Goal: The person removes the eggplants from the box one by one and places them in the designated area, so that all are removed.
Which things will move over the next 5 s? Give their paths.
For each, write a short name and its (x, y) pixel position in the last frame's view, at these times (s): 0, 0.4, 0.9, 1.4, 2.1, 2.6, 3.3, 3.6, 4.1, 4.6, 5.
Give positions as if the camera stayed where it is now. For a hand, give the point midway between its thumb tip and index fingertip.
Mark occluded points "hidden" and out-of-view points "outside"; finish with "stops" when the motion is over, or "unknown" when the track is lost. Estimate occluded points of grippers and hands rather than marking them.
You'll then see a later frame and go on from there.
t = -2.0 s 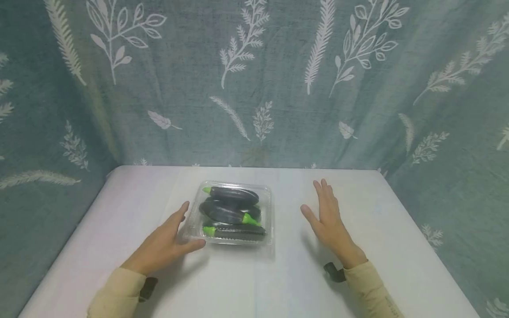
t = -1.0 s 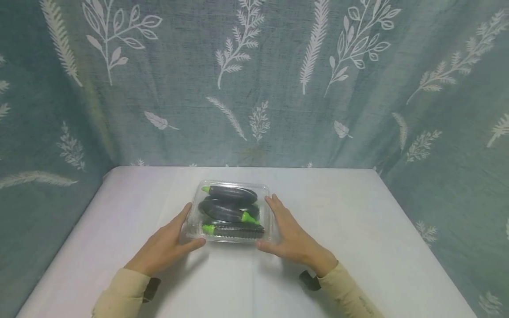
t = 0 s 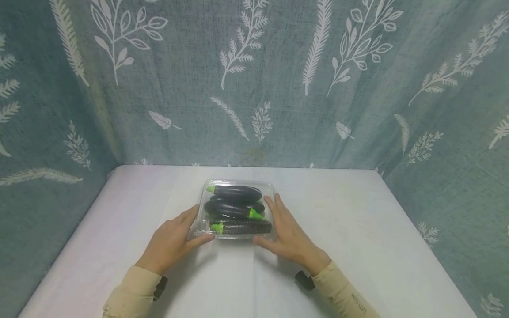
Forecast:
clear plastic clamshell box: (236, 210) (239, 209) (240, 209) (238, 207) (238, 206) (238, 204) (239, 202) (239, 201) (239, 196) (239, 194) (239, 189)
left hand: (199, 219) (202, 217) (203, 214) (202, 214) (200, 212) (199, 207) (192, 187) (193, 179) (197, 175) stops
right hand: (253, 215) (256, 214) (259, 212) (259, 218) (261, 216) (266, 205) (277, 186) (276, 180) (275, 172) (271, 174) (268, 171)

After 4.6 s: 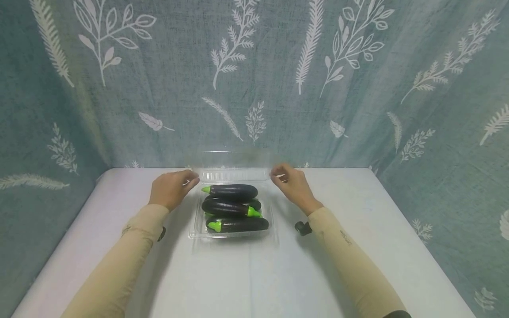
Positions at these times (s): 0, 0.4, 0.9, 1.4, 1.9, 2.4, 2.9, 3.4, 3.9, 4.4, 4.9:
left hand: (191, 179) (192, 177) (194, 174) (197, 173) (194, 172) (192, 176) (192, 190) (200, 206) (201, 217) stops
right hand: (266, 175) (263, 171) (264, 170) (265, 170) (268, 172) (275, 172) (275, 170) (280, 171) (273, 176) (251, 184) (239, 186)

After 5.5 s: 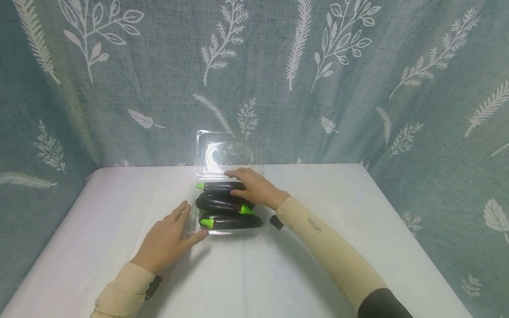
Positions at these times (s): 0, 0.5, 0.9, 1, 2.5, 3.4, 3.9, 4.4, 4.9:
dark purple eggplant with green stem: (225, 187) (226, 189) (226, 190) (226, 190) (248, 174) (281, 175) (292, 179) (296, 185) (298, 190)
right hand: (222, 183) (225, 187) (225, 190) (225, 190) (247, 175) (280, 177) (290, 180) (295, 186) (297, 190)

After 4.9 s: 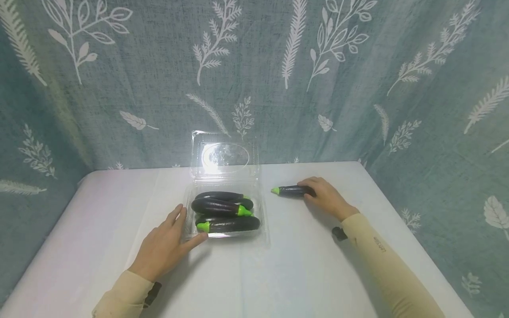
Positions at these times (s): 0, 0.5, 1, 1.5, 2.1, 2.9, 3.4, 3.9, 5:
right hand: (295, 190) (294, 190) (293, 189) (289, 185) (272, 171) (233, 181) (215, 186) (210, 194) (206, 208)

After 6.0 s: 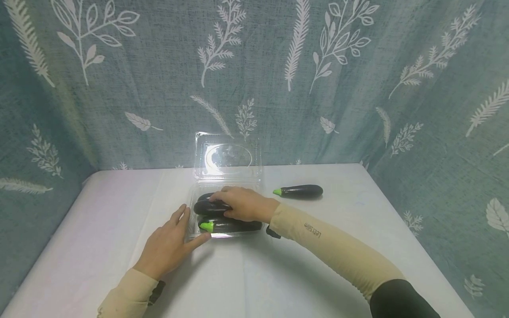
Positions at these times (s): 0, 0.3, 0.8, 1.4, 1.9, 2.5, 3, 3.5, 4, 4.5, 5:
dark purple eggplant with green stem: (222, 208) (222, 208) (224, 202) (232, 199) (247, 194) (266, 186) (285, 185) (302, 190) (309, 199) stops
right hand: (212, 208) (211, 207) (215, 202) (225, 197) (237, 193) (256, 186) (274, 184) (290, 188) (295, 196) (299, 198) (301, 200)

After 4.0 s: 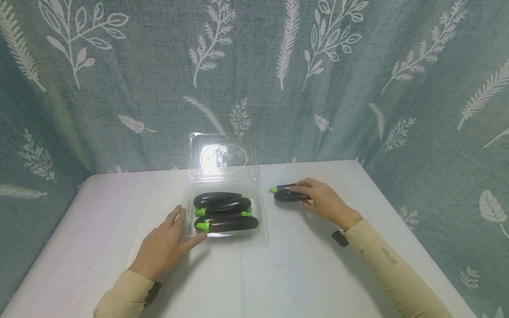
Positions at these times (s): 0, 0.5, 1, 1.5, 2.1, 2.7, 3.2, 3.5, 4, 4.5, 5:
right hand: (290, 195) (294, 196) (296, 198) (298, 197) (297, 197) (296, 194) (287, 192) (279, 191) (268, 194) (255, 201) (239, 208)

